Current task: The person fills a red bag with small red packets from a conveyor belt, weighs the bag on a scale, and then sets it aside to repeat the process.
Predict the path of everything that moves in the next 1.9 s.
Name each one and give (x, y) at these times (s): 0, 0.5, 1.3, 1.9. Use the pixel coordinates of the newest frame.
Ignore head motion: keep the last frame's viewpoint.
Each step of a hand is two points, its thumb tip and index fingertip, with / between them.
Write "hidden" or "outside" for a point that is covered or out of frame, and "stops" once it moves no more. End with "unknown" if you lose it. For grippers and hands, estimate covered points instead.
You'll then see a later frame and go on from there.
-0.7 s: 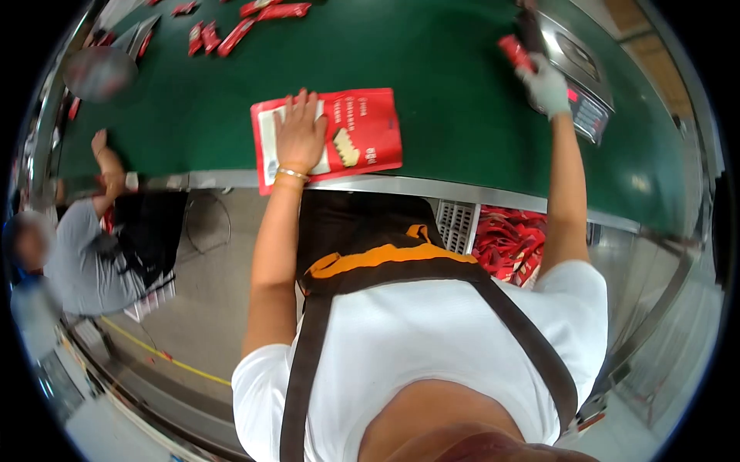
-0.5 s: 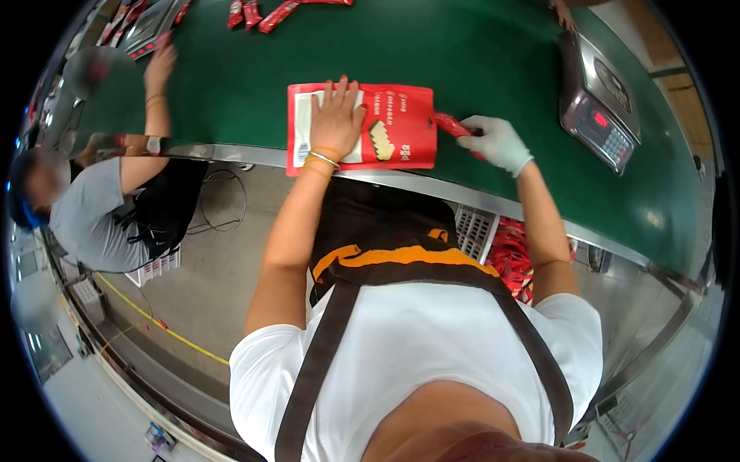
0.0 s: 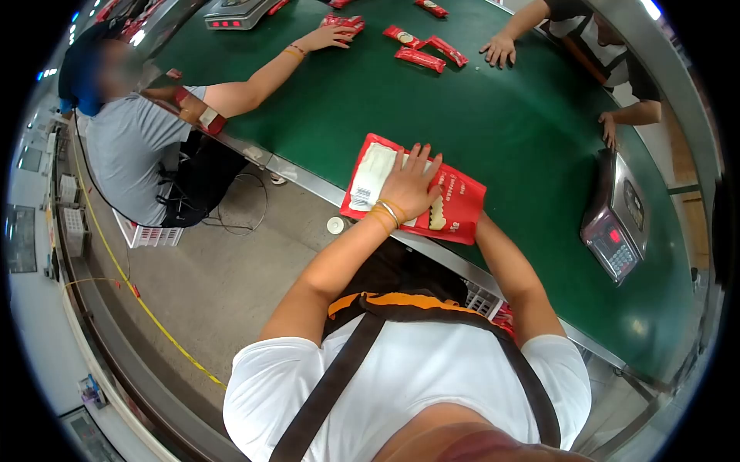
large red snack bag: (415, 191) (422, 183) (639, 231) (638, 234)
left hand: (440, 186)/(438, 152) (460, 163)/(458, 160) (451, 212)/(453, 194) (457, 216)/(458, 199)
right hand: (434, 204)/(431, 182) (486, 182)/(488, 166) (642, 280)/(631, 267) (563, 299)/(563, 298)

